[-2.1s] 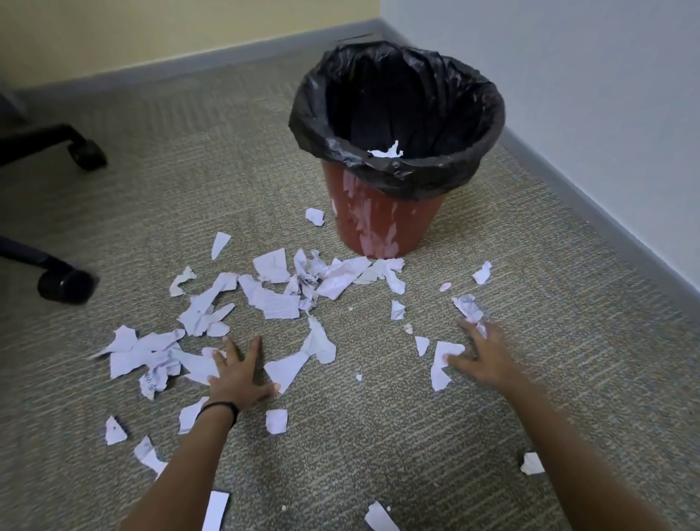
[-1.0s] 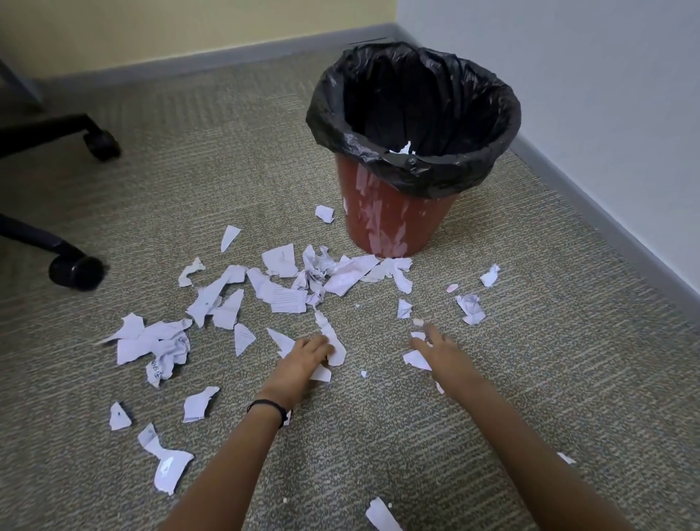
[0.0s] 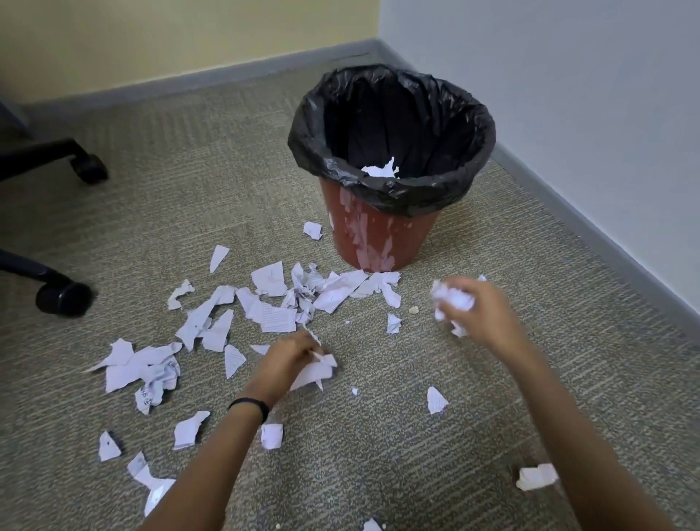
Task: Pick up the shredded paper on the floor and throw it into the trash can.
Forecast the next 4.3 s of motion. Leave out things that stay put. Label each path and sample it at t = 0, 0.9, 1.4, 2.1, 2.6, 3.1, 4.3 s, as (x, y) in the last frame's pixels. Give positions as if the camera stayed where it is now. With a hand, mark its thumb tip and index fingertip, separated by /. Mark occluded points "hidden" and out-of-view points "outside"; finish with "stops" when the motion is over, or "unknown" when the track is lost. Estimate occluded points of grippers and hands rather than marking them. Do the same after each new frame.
small white paper scrap: (436, 401) (436, 401) (435, 404) (432, 408) (431, 163) hidden hidden
pointed paper scrap: (260, 349) (260, 349) (315, 373) (328, 379) (331, 382) (328, 379) hidden
crumpled white paper scrap: (537, 476) (537, 476) (537, 476) (537, 476) (537, 476) (537, 476) (513, 349)
left hand: (312, 352)/(321, 355) (312, 344)/(317, 304) (314, 387)/(321, 351) (313, 375)/(317, 376) (324, 382)/(327, 364) (320, 383)/(326, 365) (334, 240)/(329, 202)
right hand: (434, 299)/(433, 291) (404, 391)/(420, 357) (413, 423)/(399, 408) (440, 406)/(435, 400) (439, 163)/(440, 145) (518, 400)/(527, 381) (490, 346)/(488, 348)

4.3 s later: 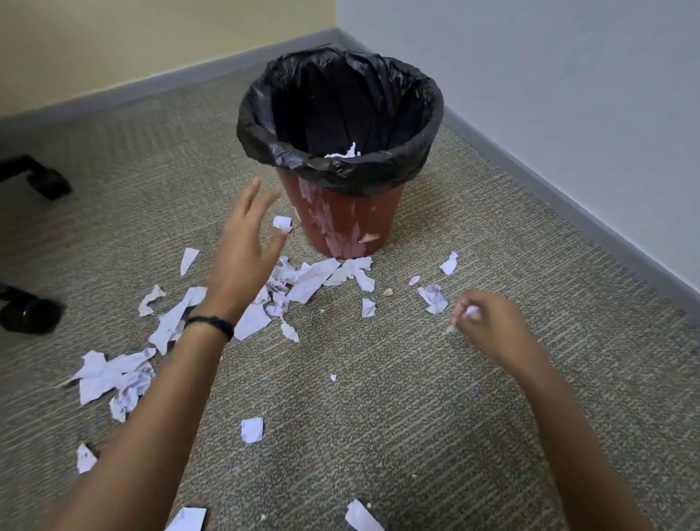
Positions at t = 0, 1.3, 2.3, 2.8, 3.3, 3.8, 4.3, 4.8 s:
large bunch of paper scraps: (280, 287) (258, 303) (271, 340) (315, 125) hidden hidden hidden hidden
small bunch of paper scraps: hidden hidden hidden (254, 341) (254, 341) (273, 343) stops
bunch of crumpled paper scraps: hidden hidden hidden hidden hidden (436, 294) (374, 290) (340, 279)
left hand: (286, 225)/(278, 187) (216, 366)/(186, 319) (234, 352)/(239, 336) (241, 118)/(239, 113) (291, 190)/(268, 143) (289, 363)/(277, 310) stops
right hand: (455, 317)/(452, 319) (266, 309)/(270, 263) (305, 345)/(313, 346) (326, 139)/(348, 157) (443, 169)/(440, 143) (433, 283)/(455, 261) (357, 301)/(364, 272) (322, 297)/(321, 272)

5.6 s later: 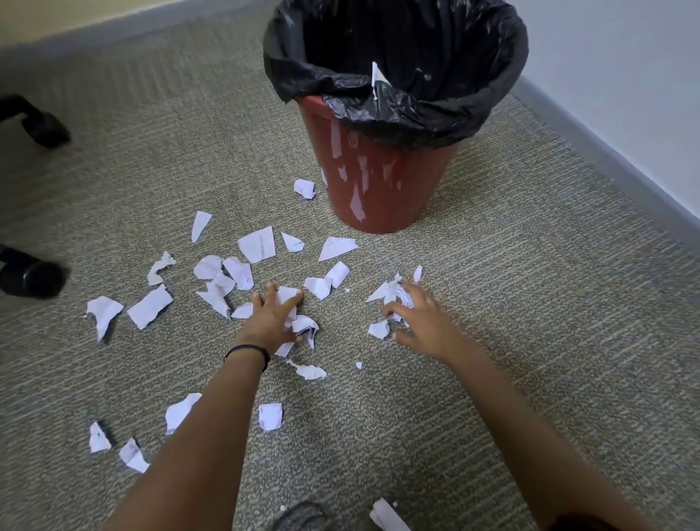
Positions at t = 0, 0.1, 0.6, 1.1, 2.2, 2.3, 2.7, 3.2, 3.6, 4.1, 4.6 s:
small bunch of paper scraps: (293, 321) (295, 319) (309, 190) hidden hidden hidden hidden hidden hidden hidden hidden
bunch of crumpled paper scraps: (394, 298) (393, 303) (426, 260) (406, 56) hidden hidden hidden hidden hidden hidden hidden
white paper strip: (388, 517) (388, 517) (388, 517) (388, 517) (399, 438) (411, 339) (448, 44) hidden hidden hidden hidden
rectangular paper piece: (203, 512) (203, 512) (203, 512) (203, 512) (208, 521) (206, 509) (275, 132) hidden hidden hidden hidden
tiny paper fleck: hidden hidden hidden hidden hidden (382, 489) (382, 489) (382, 489) (385, 482) (386, 432) hidden
left hand: (297, 335)/(300, 290) (293, 330)/(299, 299) (325, 183)/(328, 184) outside (220, 526)/(224, 490) (215, 510)/(224, 489) (255, 95)/(243, 101) (322, 362)/(323, 340) (296, 513)/(289, 488) (289, 494)/(287, 497) (273, 138)/(277, 151)
right hand: (392, 332)/(385, 311) (403, 332)/(387, 312) (411, 266)/(406, 260) (435, 33)/outside (399, 437)/(390, 445) (409, 352)/(403, 348) (442, 52)/outside (387, 476)/(379, 466) (383, 485)/(380, 481) (387, 423)/(385, 438) (472, 31)/outside

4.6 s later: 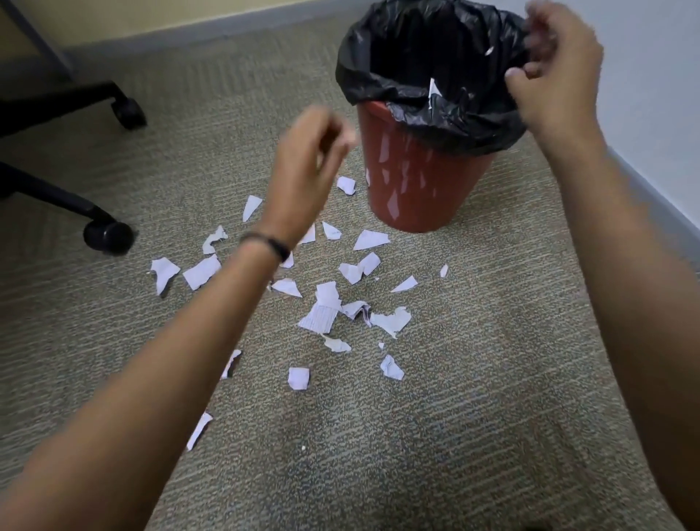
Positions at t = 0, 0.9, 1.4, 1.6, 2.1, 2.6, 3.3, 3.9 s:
curved paper scrap: (231, 362) (231, 362) (231, 362) (231, 362) (217, 372) hidden hidden hidden
handful of paper scraps: (355, 310) (355, 310) (355, 310) (355, 310) (357, 310) (299, 335) (476, 53) hidden
left hand: (351, 129)/(352, 140) (229, 382)/(208, 349) (230, 385)/(209, 348) (223, 387)/(208, 348) (236, 376)/(195, 354) (301, 380)/(306, 361) outside (247, 324)/(242, 300)
right hand: (520, 59)/(511, 20) (306, 448)/(299, 441) (311, 443)/(300, 440) (308, 424)/(301, 426) (353, 326)/(354, 329) (315, 360)/(300, 350) (461, 50)/(459, 39) (372, 320)/(366, 283)

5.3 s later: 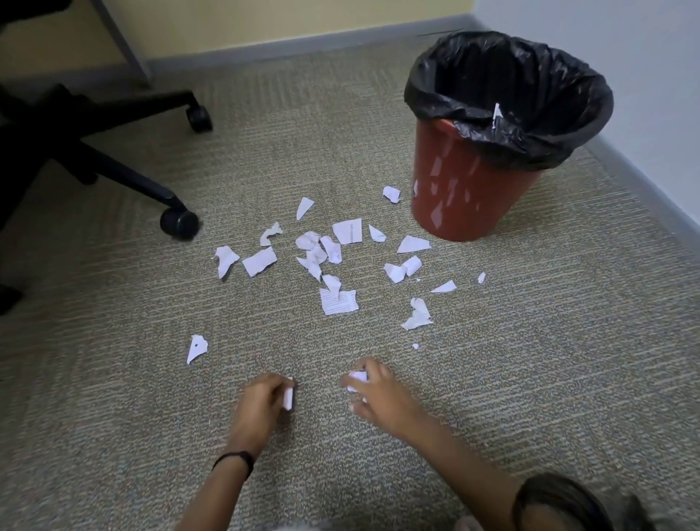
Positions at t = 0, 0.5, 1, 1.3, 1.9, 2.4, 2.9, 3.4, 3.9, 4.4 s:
glossy paper scrap: (288, 396) (267, 341) (346, 105) (478, 25) hidden hidden hidden hidden hidden hidden
small square paper scrap: (357, 381) (480, 394) (607, 38) (569, 73) hidden hidden hidden hidden hidden hidden
bunch of torn paper scraps: (417, 314) (417, 314) (417, 314) (417, 314) (417, 314) (417, 314) (424, 304) (400, 323) (442, 230) (503, 90)
paper scrap with a black dot: (197, 348) (197, 348) (197, 348) (197, 348) (197, 348) (203, 341) (313, 272) (308, 278) (303, 285) (303, 285)
left hand: (282, 393)/(294, 389) (257, 338)/(273, 333) (343, 91)/(356, 79) (470, 24)/(483, 14) (285, 250)/(285, 229) (236, 304)/(214, 308) (356, 308)/(356, 263) (344, 286)/(353, 279) (346, 295)/(347, 299) (350, 299)/(352, 276)
right hand: (354, 396)/(342, 373) (479, 393)/(475, 400) (568, 64)/(563, 65) (539, 107)/(544, 90) (433, 249)/(429, 244) (379, 279)/(382, 260) (412, 304)/(416, 287) (404, 349)/(394, 338) (438, 232)/(428, 226) (507, 93)/(513, 63)

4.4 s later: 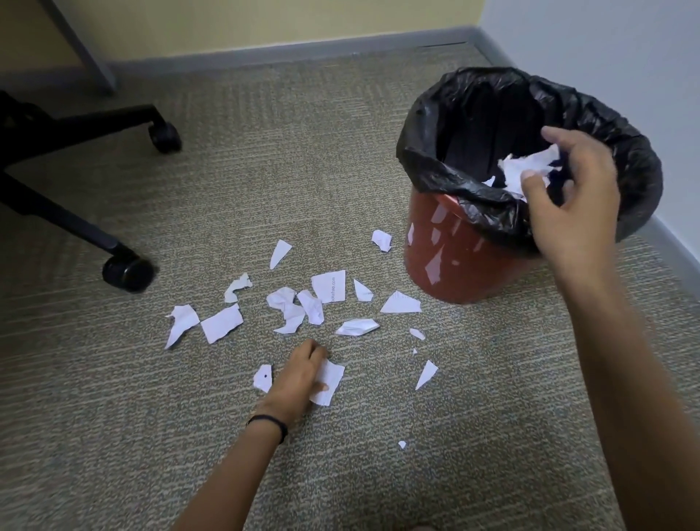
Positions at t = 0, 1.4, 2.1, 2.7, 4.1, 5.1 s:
pair of torn paper scraps: (222, 323) hidden (244, 321) (255, 309) hidden hidden
cluster of creased paper scraps: (294, 309) (294, 309) (291, 309) (317, 340) hidden hidden
paper scrap with a black dot: (262, 378) (262, 378) (262, 378) (262, 378) (264, 389) (290, 301)
tiny white paper bit: (401, 443) (401, 443) (401, 443) (401, 443) (402, 445) (445, 313)
left hand: (326, 378)/(330, 348) (330, 222)/(341, 184) (256, 323)/(234, 290) (264, 306)/(258, 320) (277, 397)/(269, 376) (286, 300)/(298, 298)
right hand: (533, 171)/(543, 131) (360, 345)/(357, 307) (301, 327)/(281, 283) (326, 345)/(320, 334) (403, 446)/(403, 440) (449, 311)/(438, 301)

